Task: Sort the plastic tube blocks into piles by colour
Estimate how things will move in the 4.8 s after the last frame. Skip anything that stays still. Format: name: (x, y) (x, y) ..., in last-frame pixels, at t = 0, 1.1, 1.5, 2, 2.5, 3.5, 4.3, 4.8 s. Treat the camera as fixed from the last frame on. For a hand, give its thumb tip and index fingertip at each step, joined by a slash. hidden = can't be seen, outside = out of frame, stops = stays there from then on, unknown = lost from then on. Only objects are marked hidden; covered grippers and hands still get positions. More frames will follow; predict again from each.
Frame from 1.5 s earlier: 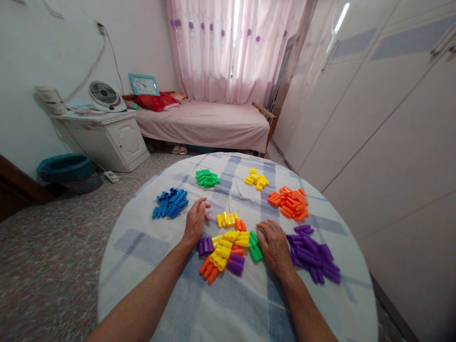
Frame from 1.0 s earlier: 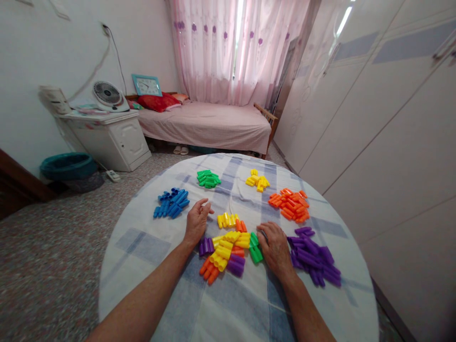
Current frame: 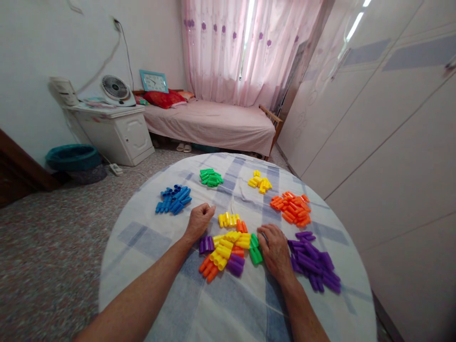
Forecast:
small orange tube block: (242, 226) (242, 226) (243, 223) (246, 228) (236, 219) (297, 201) hidden hidden
yellow tube block: (233, 220) (233, 220) (233, 220) (233, 220) (226, 217) (222, 209) (226, 211) (226, 211)
left hand: (215, 207)/(208, 218) (216, 211)/(218, 210) (216, 211)/(218, 210) (216, 211)/(219, 209) (224, 220)/(230, 215) (222, 213)/(225, 211) (220, 208)/(223, 206) (219, 209)/(223, 208)
right hand: (261, 235)/(257, 231) (250, 229)/(249, 225) (244, 222)/(242, 222) (251, 223)/(246, 222) (239, 216)/(233, 211) (293, 200)/(293, 198) (257, 234)/(252, 226) (236, 269)/(231, 256)

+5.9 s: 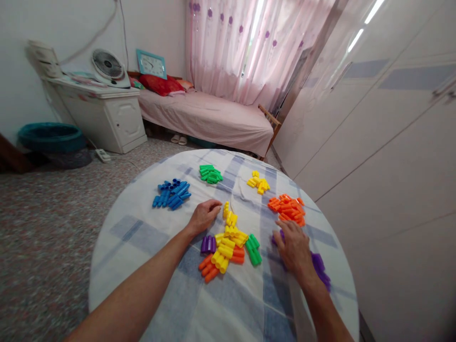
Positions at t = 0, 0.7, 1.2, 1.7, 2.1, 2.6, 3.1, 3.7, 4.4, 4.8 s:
purple tube block: (208, 245) (214, 243) (280, 243) hidden hidden hidden hidden hidden hidden hidden
yellow tube block: (227, 210) (227, 210) (227, 210) (227, 210) (224, 211) (237, 193) (252, 184) stops
yellow tube block: (232, 219) (232, 219) (232, 219) (232, 219) (232, 219) (232, 219) (232, 219) (236, 203) (254, 178) (254, 178)
left hand: (220, 208)/(223, 206) (220, 207)/(222, 205) (220, 207)/(221, 205) (223, 209)/(224, 201) (222, 215)/(223, 209) (236, 196)/(234, 186) (239, 195)/(240, 188) (234, 209)/(235, 201) (243, 198)/(241, 194) (226, 238)/(232, 226)
right hand: (273, 232)/(270, 224) (211, 251)/(211, 235) (280, 249)/(277, 236) (251, 233)/(248, 223) (253, 226)/(247, 222) (256, 221)/(247, 220) (255, 223)/(248, 221) stops

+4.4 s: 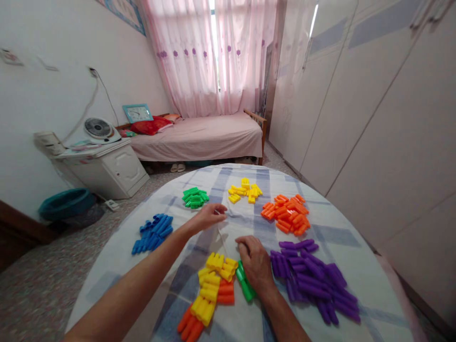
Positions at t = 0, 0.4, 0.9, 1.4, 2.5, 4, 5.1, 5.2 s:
yellow tube block: (215, 261) (216, 261) (221, 230) (233, 191) hidden hidden hidden hidden
yellow tube block: (229, 269) (229, 269) (229, 269) (229, 269) (231, 231) hidden hidden hidden
green tube block: (242, 273) (242, 273) (242, 273) (242, 273) (242, 273) (232, 251) (196, 203) (196, 203)
left hand: (226, 216)/(226, 211) (210, 273)/(218, 254) (222, 236)/(220, 230) (236, 197)/(234, 192) (227, 229)/(226, 229) (231, 253)/(232, 253) (248, 299)/(250, 280) (256, 315)/(253, 291)
right hand: (244, 245)/(236, 244) (243, 246)/(236, 244) (243, 246)/(235, 244) (243, 246)/(236, 244) (247, 239)/(237, 240) (252, 236)/(242, 235) stops

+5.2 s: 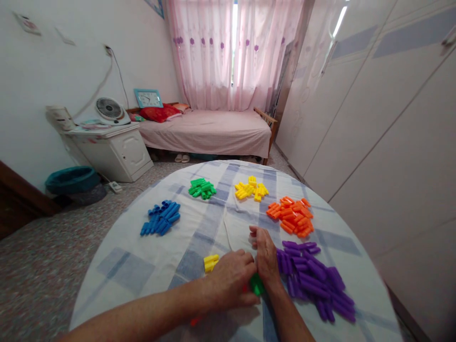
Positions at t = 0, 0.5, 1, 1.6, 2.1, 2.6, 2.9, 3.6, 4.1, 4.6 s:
green tube block: (256, 285) (228, 230) (195, 196) (187, 193) (187, 193) (187, 193) (187, 193) hidden hidden hidden
yellow tube block: (212, 262) (212, 262) (212, 262) (229, 266) (233, 250) (235, 247) (244, 224) hidden hidden hidden
yellow tube block: (221, 275) (221, 275) (221, 275) (222, 282) (222, 262) (222, 262) (222, 262) (221, 262) (227, 257) hidden
left hand: (258, 304)/(256, 282) (226, 238)/(228, 227) (201, 204)/(200, 193) (231, 299)/(231, 250) (218, 230)/(224, 231) (218, 231)/(224, 235) (217, 229)/(224, 232) (217, 232)/(224, 231) stops
right hand: (261, 232)/(250, 229) (259, 233)/(249, 230) (258, 233)/(249, 231) (255, 234)/(246, 233) (239, 251)/(236, 241) (238, 254)/(234, 242) (243, 225)/(244, 217) (228, 272)/(221, 249) (231, 268)/(227, 245) (243, 211)/(250, 198)

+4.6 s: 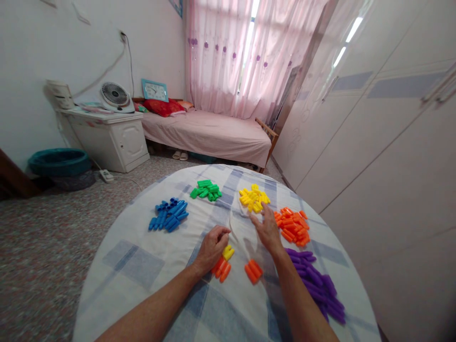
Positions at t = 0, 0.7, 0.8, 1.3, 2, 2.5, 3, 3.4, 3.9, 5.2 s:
yellow tube block: (228, 253) (230, 252) (237, 242) (250, 211) (250, 211) (250, 211) hidden hidden hidden hidden
orange tube block: (253, 271) (253, 271) (253, 271) (250, 270) (301, 219) hidden hidden hidden hidden hidden
orange tube block: (222, 269) (222, 269) (222, 269) (222, 269) (222, 269) (222, 269) (254, 236) (303, 223) hidden hidden
pile of purple tube blocks: (318, 284) (318, 284) (318, 284) (318, 284) (318, 284) (318, 284) (318, 284) (318, 284) (298, 278) (245, 255)
left hand: (227, 235)/(231, 233) (222, 233)/(227, 225) (223, 233)/(227, 225) (224, 233)/(228, 226) (225, 234)/(229, 228) (220, 231)/(225, 224) (223, 230)/(223, 222) (225, 231)/(225, 224) (226, 233)/(227, 226) (170, 204)/(170, 202)
right hand: (251, 216)/(257, 205) (230, 255)/(230, 251) (237, 242)/(236, 238) (249, 261)/(247, 249) (298, 219)/(300, 214) (234, 273)/(229, 258) (254, 243)/(253, 231) (299, 223)/(300, 218) (312, 256)/(304, 248) (272, 246)/(264, 237)

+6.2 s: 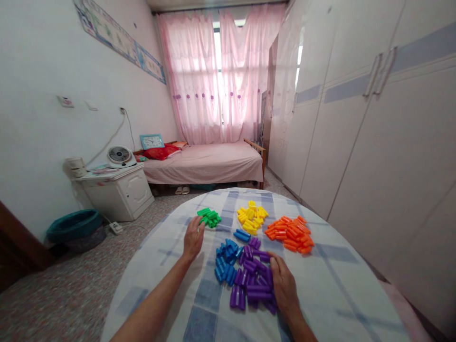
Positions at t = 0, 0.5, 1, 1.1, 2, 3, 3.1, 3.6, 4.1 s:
pile of green tube blocks: (209, 218) (208, 220) (226, 229) (227, 232) (230, 241) stops
pile of orange tube blocks: (291, 234) (291, 234) (291, 234) (291, 234) (291, 234) (276, 245) (269, 247) (254, 253) (254, 253)
left hand: (204, 224)/(205, 218) (203, 208)/(204, 208) (225, 218)/(229, 217) (227, 220)/(231, 218) (212, 227)/(214, 228) (215, 226)/(219, 232) stops

